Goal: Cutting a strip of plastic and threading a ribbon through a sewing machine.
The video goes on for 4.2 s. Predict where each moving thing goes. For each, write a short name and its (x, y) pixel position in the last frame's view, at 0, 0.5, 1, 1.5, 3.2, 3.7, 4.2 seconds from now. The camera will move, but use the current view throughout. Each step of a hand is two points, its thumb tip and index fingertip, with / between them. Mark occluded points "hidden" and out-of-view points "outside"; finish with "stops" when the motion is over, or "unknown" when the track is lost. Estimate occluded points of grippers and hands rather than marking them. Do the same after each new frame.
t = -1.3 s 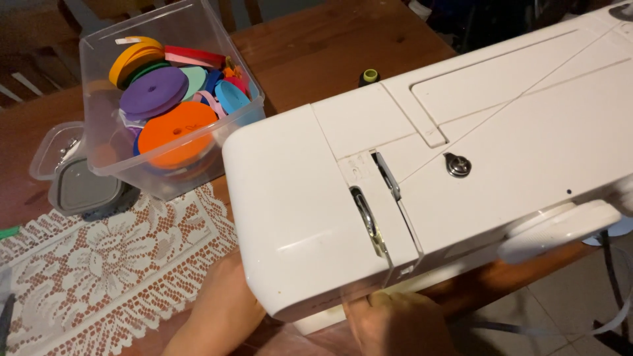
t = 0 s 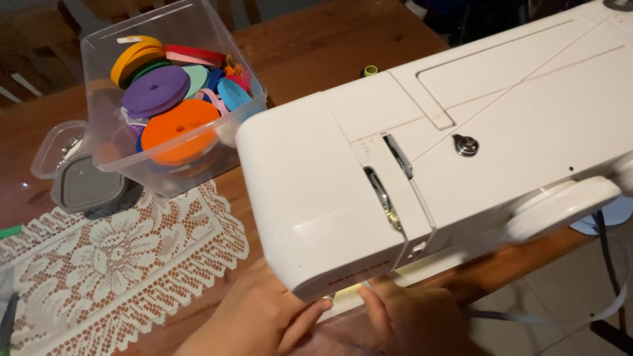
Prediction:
light blue ribbon: (504, 317) (490, 320) (491, 318) (380, 316) hidden hidden (381, 317)
clear plastic sheet: (334, 340) outside outside (350, 331) hidden hidden (345, 322)
left hand: (327, 302)/(315, 295) (344, 323)/(326, 302) (347, 343)/(337, 289) (333, 294)/(338, 289) unknown
right hand: (362, 293)/(377, 295) (379, 302)/(374, 319) (372, 314)/(366, 291) (425, 300)/(407, 299) (525, 241)/(577, 228) (520, 243)/(574, 226) (526, 244)/(539, 249)

